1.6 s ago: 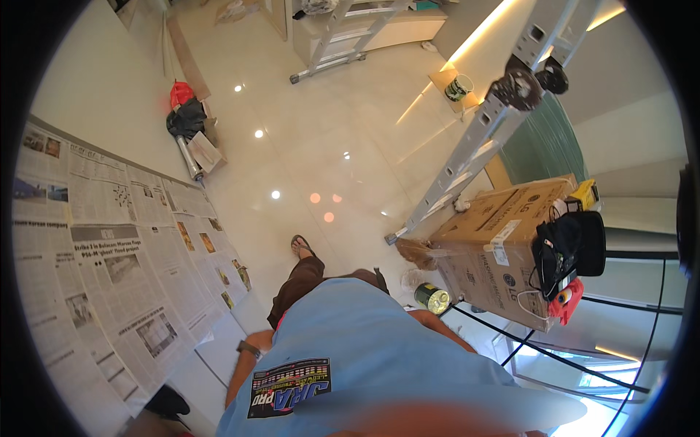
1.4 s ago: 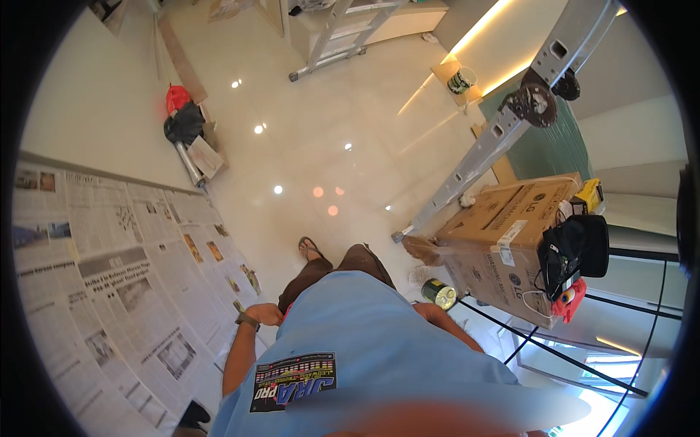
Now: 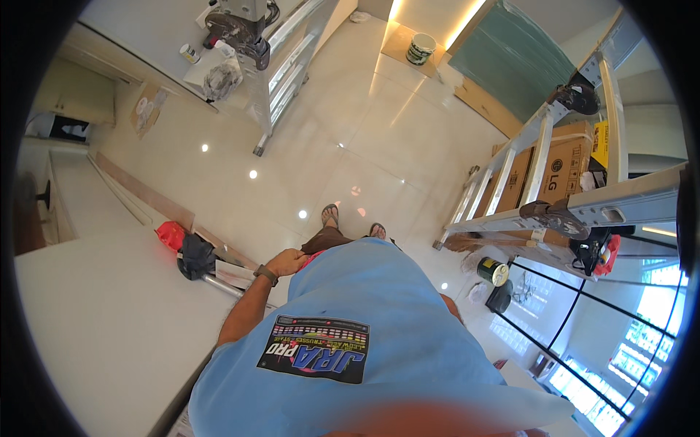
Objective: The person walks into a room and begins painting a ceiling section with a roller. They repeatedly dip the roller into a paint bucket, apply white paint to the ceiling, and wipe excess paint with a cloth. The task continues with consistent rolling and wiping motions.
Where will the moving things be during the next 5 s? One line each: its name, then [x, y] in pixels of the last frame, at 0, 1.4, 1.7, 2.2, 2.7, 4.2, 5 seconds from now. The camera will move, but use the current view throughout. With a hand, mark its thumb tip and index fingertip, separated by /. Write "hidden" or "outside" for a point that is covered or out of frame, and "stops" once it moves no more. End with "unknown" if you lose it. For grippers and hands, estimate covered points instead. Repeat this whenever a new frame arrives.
white cloth: hidden hidden hidden hidden [393, 295] [455, 170] [485, 114]
left hand: [310, 257]/[301, 266] [293, 223]/[282, 233] [292, 204]/[290, 216] [279, 227]/[276, 227] [312, 197]/[308, 207] [441, 73]/[440, 83] outside
right hand: [424, 308]/[421, 307] [381, 269]/[375, 278] [383, 272]/[376, 280] [379, 285]/[375, 286] [399, 274]/[390, 278] [465, 170]/[459, 173] [491, 111]/[490, 120]

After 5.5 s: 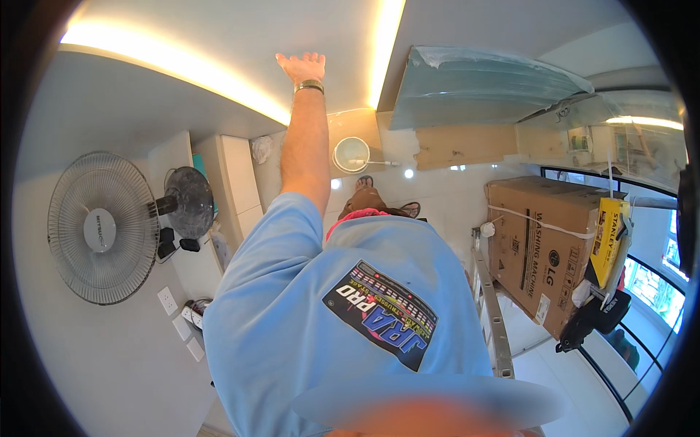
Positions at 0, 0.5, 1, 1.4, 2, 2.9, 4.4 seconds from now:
white cloth: [462, 262] [457, 255] [455, 245] [452, 236] [377, 207] [311, 247] [320, 244]
right hand: [452, 269]/[453, 267] [451, 257]/[454, 256] [448, 258]/[452, 255] [454, 238]/[461, 233] [382, 217]/[376, 194] [403, 180]/[402, 170] [379, 186]/[382, 182]

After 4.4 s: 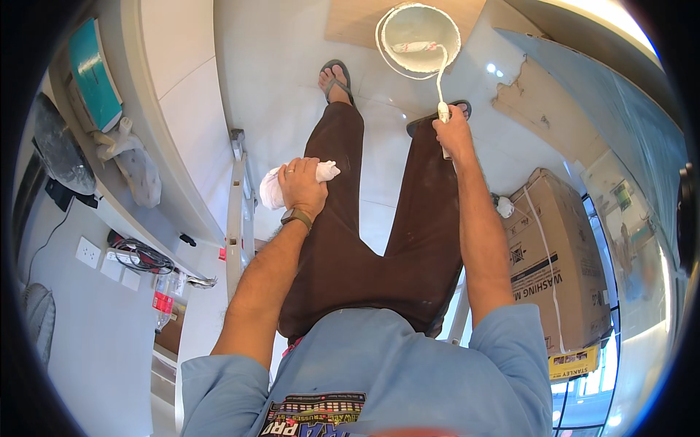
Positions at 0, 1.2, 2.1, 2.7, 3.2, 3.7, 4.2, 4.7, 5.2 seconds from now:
small white paint roller: [440, 79] [430, 48] [430, 46] [429, 48] [435, 50] [435, 47] [434, 47] [452, 74] [463, 69]
right hand: [436, 118]/[443, 110] [423, 61]/[416, 68] [426, 64]/[427, 65] [430, 66]/[429, 67] [437, 67]/[436, 69] [435, 65]/[433, 67] [434, 61]/[433, 64] [451, 118]/[461, 104] [465, 116]/[473, 100]

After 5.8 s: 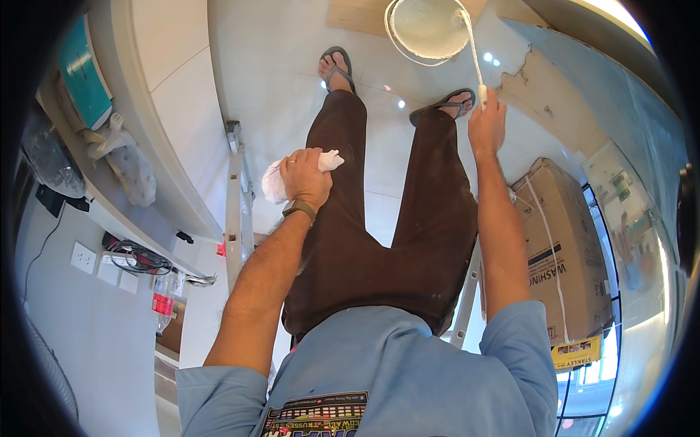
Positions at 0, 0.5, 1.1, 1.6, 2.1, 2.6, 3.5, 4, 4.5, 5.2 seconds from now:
small white paint roller: [476, 60] [482, 54] [482, 50] [484, 74] [474, 60] [477, 65] [463, 61] [448, 72] [435, 67] [434, 54]
right hand: [479, 106]/[487, 90] [494, 98]/[497, 79] [496, 97]/[501, 79] [474, 126]/[484, 110] [473, 109]/[485, 92] [477, 114]/[488, 97] [469, 111]/[478, 91] [482, 117]/[476, 92] [457, 115]/[457, 90] [429, 102]/[440, 83]

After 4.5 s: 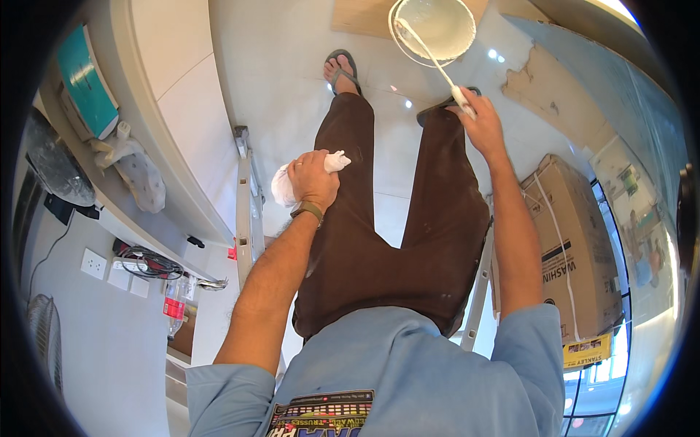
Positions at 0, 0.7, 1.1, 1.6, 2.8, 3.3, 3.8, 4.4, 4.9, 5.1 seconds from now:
small white paint roller: [439, 67] [437, 54] [447, 63] [522, 15] outside [562, 10] outside [501, 6] outside outside
right hand: [463, 115]/[462, 89] [435, 102]/[445, 83] [439, 114]/[450, 98] [509, 55]/[511, 44] [496, 1]/[491, 6] [557, 50]/[548, 41] [505, 2]/[499, 9] [496, 57]/[488, 51] [488, 21]/[484, 10] [486, 12]/outside

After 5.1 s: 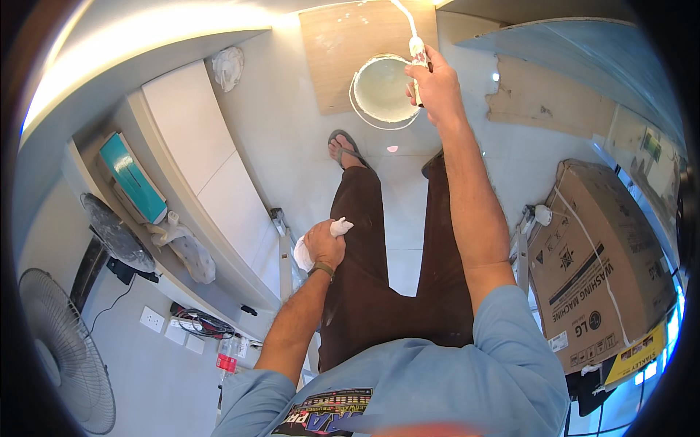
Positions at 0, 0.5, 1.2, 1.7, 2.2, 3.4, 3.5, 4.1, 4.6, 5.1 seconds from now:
small white paint roller: [410, 21] [403, 15] [417, 9] [416, 10] [406, 15] [384, 13] [385, 13] outside [380, 8] [387, 7]
right hand: [406, 67]/[411, 50] [401, 40]/[400, 39] [415, 55]/[418, 39] [414, 56]/[415, 41] [405, 40]/[405, 38] [382, 37]/[383, 36] [383, 38]/[384, 37] [414, 140]/[434, 67] [380, 55]/[388, 37] [390, 47]/[391, 39]

